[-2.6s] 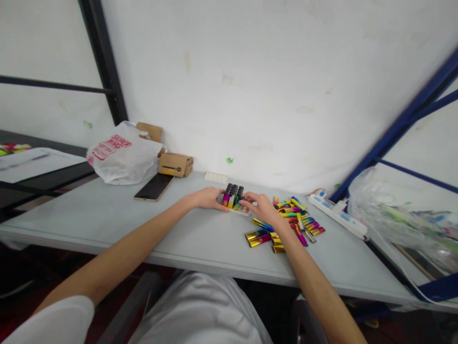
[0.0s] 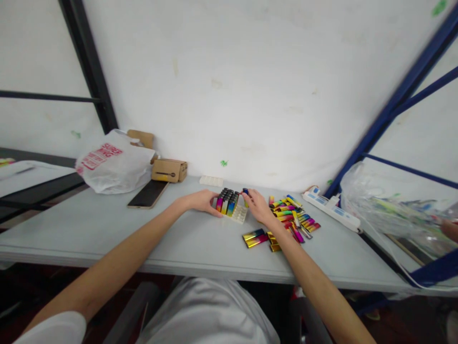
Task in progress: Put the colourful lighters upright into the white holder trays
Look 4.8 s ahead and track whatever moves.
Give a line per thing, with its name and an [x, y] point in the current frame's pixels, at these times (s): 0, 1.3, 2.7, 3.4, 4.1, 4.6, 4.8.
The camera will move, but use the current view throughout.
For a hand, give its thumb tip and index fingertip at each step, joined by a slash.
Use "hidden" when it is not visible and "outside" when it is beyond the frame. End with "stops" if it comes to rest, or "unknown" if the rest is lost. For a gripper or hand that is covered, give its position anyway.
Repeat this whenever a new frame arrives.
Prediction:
blue and gold lighter: [253, 235] [250, 226] hidden [252, 199] [241, 204] stops
right hand: [243, 194]/[244, 199] [258, 227]/[256, 224] unknown

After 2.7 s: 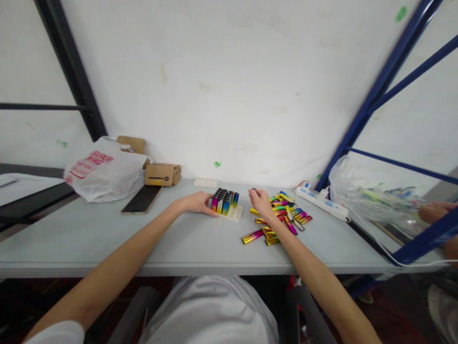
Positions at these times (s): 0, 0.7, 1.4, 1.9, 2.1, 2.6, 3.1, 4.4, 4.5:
blue and gold lighter: hidden [246, 198] [236, 203] [234, 202] [234, 202] [234, 202] [234, 202] hidden hidden
magenta and gold lighter: [253, 236] [253, 236] [253, 236] [253, 236] [252, 236] [239, 201] [244, 197] [236, 205] [235, 206]

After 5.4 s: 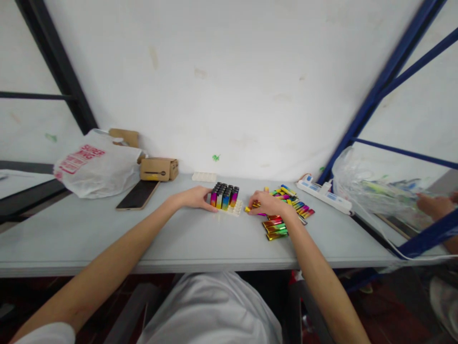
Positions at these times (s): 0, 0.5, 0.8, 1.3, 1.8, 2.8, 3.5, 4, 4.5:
magenta and gold lighter: [253, 206] [248, 188] [249, 187] [251, 185] [255, 189] [233, 202] stops
red and gold lighter: hidden hidden hidden hidden hidden hidden [265, 195] [255, 182] hidden
right hand: [249, 212]/[250, 209] [247, 187]/[241, 188] [245, 183]/[248, 191] [245, 181]/[245, 188] [248, 183]/[254, 194] [226, 203]/[239, 209] [261, 194]/[259, 193] [256, 183]/[253, 177] unknown

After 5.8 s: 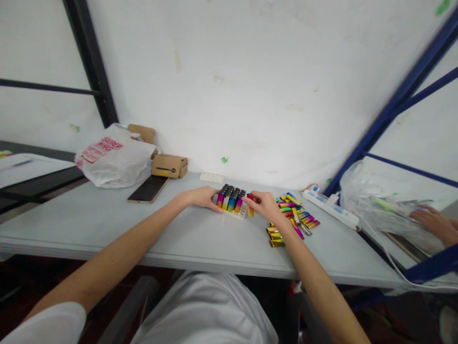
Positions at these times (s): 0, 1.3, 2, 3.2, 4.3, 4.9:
red and gold lighter: [250, 204] [238, 207] stops
silver and gold lighter: hidden [269, 204] [258, 194] hidden [247, 201] [247, 200]
right hand: [243, 198]/[253, 207] [262, 204]/[264, 204] [256, 191]/[256, 195] unknown

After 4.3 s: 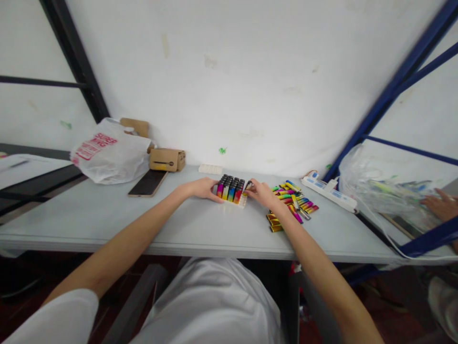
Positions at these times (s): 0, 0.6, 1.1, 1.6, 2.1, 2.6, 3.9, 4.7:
green and gold lighter: [281, 223] [281, 223] [281, 223] [276, 211] [264, 178] hidden [255, 188] [244, 190]
right hand: [244, 192]/[247, 189] [266, 183]/[264, 183] [285, 227]/[280, 219] [282, 212]/[278, 209] [270, 166]/[266, 173] unknown

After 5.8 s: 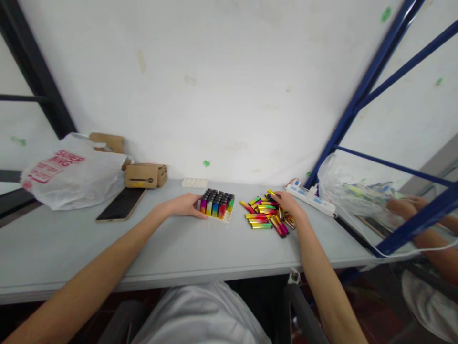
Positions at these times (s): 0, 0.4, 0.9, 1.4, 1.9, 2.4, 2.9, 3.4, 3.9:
gold metallic lighter: [276, 196] [277, 185] [270, 188] [259, 193] [240, 195] [233, 206] stops
gold gradient lighter: hidden hidden hidden hidden hidden hidden hidden [268, 200] [265, 184]
right hand: [271, 196]/[271, 198] [276, 184]/[273, 189] [266, 181]/[268, 192] [258, 185]/[259, 200] [240, 188]/[238, 199] [230, 202]/[237, 206] [232, 210]/[240, 213] [264, 204]/[261, 203] [262, 186]/[259, 185]

